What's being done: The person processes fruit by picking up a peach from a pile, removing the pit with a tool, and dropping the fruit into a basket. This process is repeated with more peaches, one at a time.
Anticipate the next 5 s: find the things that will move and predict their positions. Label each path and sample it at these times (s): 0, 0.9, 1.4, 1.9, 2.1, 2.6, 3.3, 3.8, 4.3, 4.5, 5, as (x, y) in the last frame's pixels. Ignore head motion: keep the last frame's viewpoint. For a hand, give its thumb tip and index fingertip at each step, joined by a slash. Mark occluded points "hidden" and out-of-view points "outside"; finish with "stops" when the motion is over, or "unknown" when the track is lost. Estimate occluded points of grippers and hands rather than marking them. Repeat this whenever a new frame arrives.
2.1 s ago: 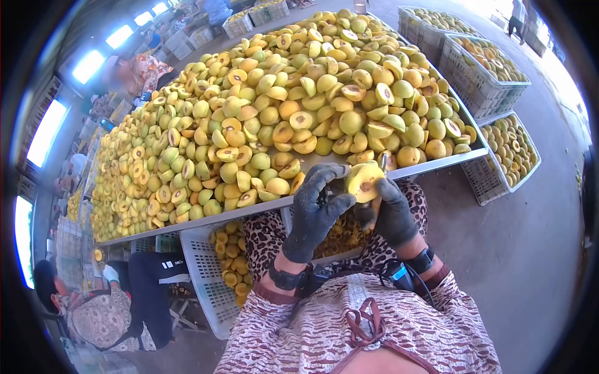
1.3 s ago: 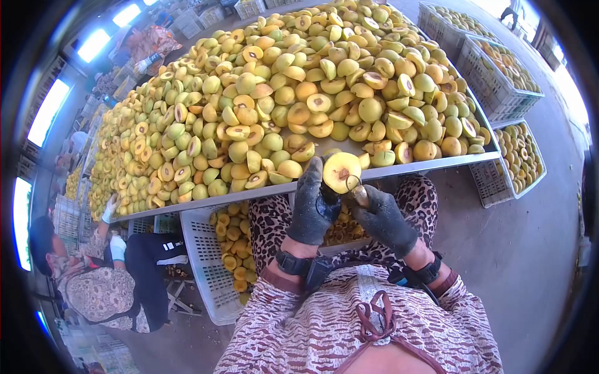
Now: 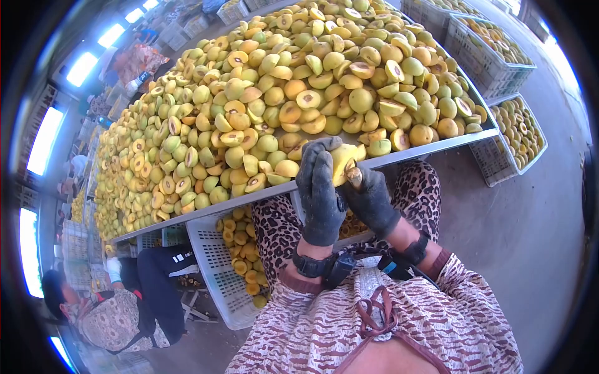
pitting tool with wooden handle: (354, 175) (362, 176) (330, 187) (322, 187) (321, 187) (328, 190) (344, 196) (343, 201) (315, 194) (310, 198) (319, 197)
yellow-green peach half: (344, 163) (331, 166) (310, 182) (295, 188) (303, 184) (314, 190) (326, 198) (330, 198) (301, 184) (299, 184) (308, 184)
left hand: (342, 165)/(335, 148) (313, 174)/(324, 151) (280, 173)/(311, 162) (299, 186)/(282, 160) (275, 173)/(299, 162) (295, 178)/(311, 172) (309, 191)/(321, 177) (309, 189)/(316, 174) (268, 184)/(293, 166) (256, 172)/(293, 166) (271, 160)/(306, 165)
right hand: (342, 180)/(343, 177) (351, 191)/(350, 190) (330, 201)/(335, 195) (319, 202)/(328, 195) (319, 201)/(327, 194) (327, 204)/(336, 197) (341, 211)/(347, 199) (341, 218)/(350, 208) (315, 209)/(311, 198) (310, 213)/(304, 206) (314, 207)/(311, 209)

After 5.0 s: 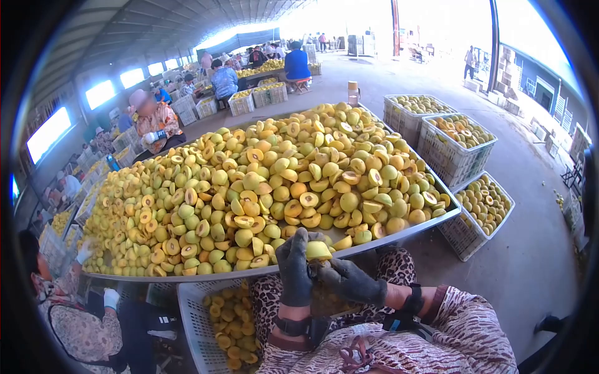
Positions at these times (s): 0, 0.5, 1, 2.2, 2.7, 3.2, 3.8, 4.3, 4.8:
pitting tool with wooden handle: (321, 266) (322, 264) (324, 269) hidden (367, 281) hidden hidden (353, 272) (349, 284)
yellow-green peach half: (317, 252) (318, 251) (323, 254) (372, 264) (375, 258) (384, 267) (376, 268) (252, 271) hidden
left hand: (294, 232)/(316, 239) (295, 233)/(314, 240) (301, 234)/(319, 241) (357, 245)/(361, 246) (358, 235)/(372, 245) (373, 251)/(376, 251) (360, 245)/(372, 254) (229, 258)/(250, 258) (303, 203)/(292, 199)
right hand: (318, 271)/(314, 276) (320, 276)/(312, 274) (324, 279)/(318, 281) (345, 290)/(338, 275) (344, 293)/(336, 273) (344, 294)/(333, 273) (351, 309)/(337, 294) (342, 286)/(338, 284) (343, 294)/(346, 293)

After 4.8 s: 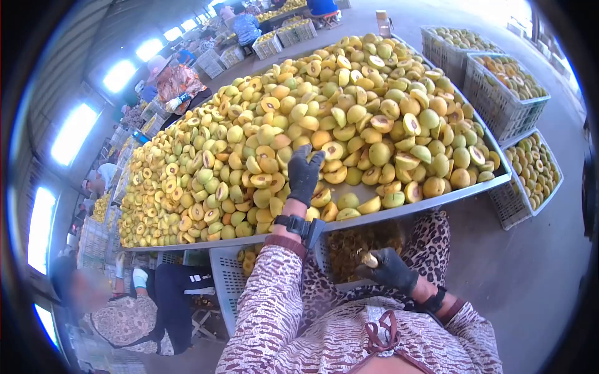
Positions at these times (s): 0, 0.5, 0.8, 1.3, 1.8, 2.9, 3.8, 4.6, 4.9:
pitting tool with wooden handle: (368, 259) (385, 230) (369, 221) (369, 221) (376, 225) (370, 242) hidden (364, 262) (376, 257)
yellow peach half: (332, 151) (335, 154) (350, 200) (361, 210) (367, 212) (366, 223) hidden hidden hidden
left hand: (324, 157)/(312, 153) (330, 156)/(332, 149) (343, 195)/(347, 185) (355, 203)/(358, 194) (356, 203)/(365, 197) (379, 213)/(372, 220) (247, 216)/(250, 220) (348, 186)/(336, 168) (335, 170)/(329, 163)
right hand: (359, 271)/(363, 270) (370, 241)/(372, 241) (364, 232)/(363, 228) (360, 232)/(358, 227) (361, 230)/(361, 230) (349, 255)/(343, 248) (368, 271)/(370, 268) (363, 272)/(363, 262) (369, 267)/(372, 258)

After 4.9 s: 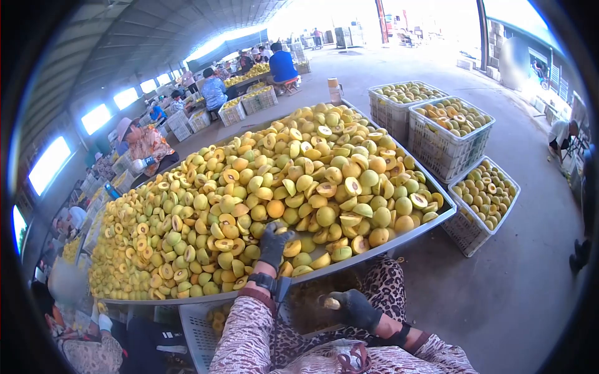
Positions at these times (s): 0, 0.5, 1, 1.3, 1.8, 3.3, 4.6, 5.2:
pitting tool with wooden handle: (330, 303) (327, 280) (330, 279) (328, 285) (322, 281) (309, 288) (323, 311) (309, 275)
golden peach half: (279, 227) (307, 268) (312, 269) (304, 271) (303, 271) (302, 275) hidden hidden
orange-yellow peach half: (292, 248) (292, 248) (292, 248) (292, 248) (292, 248) (292, 248) (288, 232) (291, 262)
left hand: (288, 233)/(283, 227) (288, 261)/(309, 254) (295, 263)/(314, 254) (285, 262)/(305, 257) (290, 263)/(305, 259) (300, 262)/(309, 265) (289, 237)/(279, 226) (277, 253)/(292, 250)
right hand: (325, 312)/(327, 304) (321, 292)/(322, 291) (324, 291)/(325, 293) (321, 296)/(321, 296) (314, 292)/(313, 292) (299, 298)/(289, 291) (328, 316)/(326, 315) (306, 288)/(307, 286)

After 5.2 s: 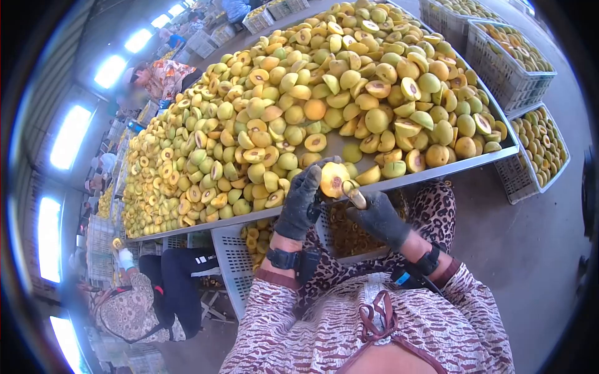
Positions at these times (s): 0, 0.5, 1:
orange-yellow peach half: (334, 180) (342, 189) (340, 189)
left hand: (317, 166)/(335, 161) (321, 183)/(339, 170) (317, 182)/(334, 170)
right hand: (350, 211)/(351, 207) (351, 204)/(358, 198) (356, 204)/(361, 199)

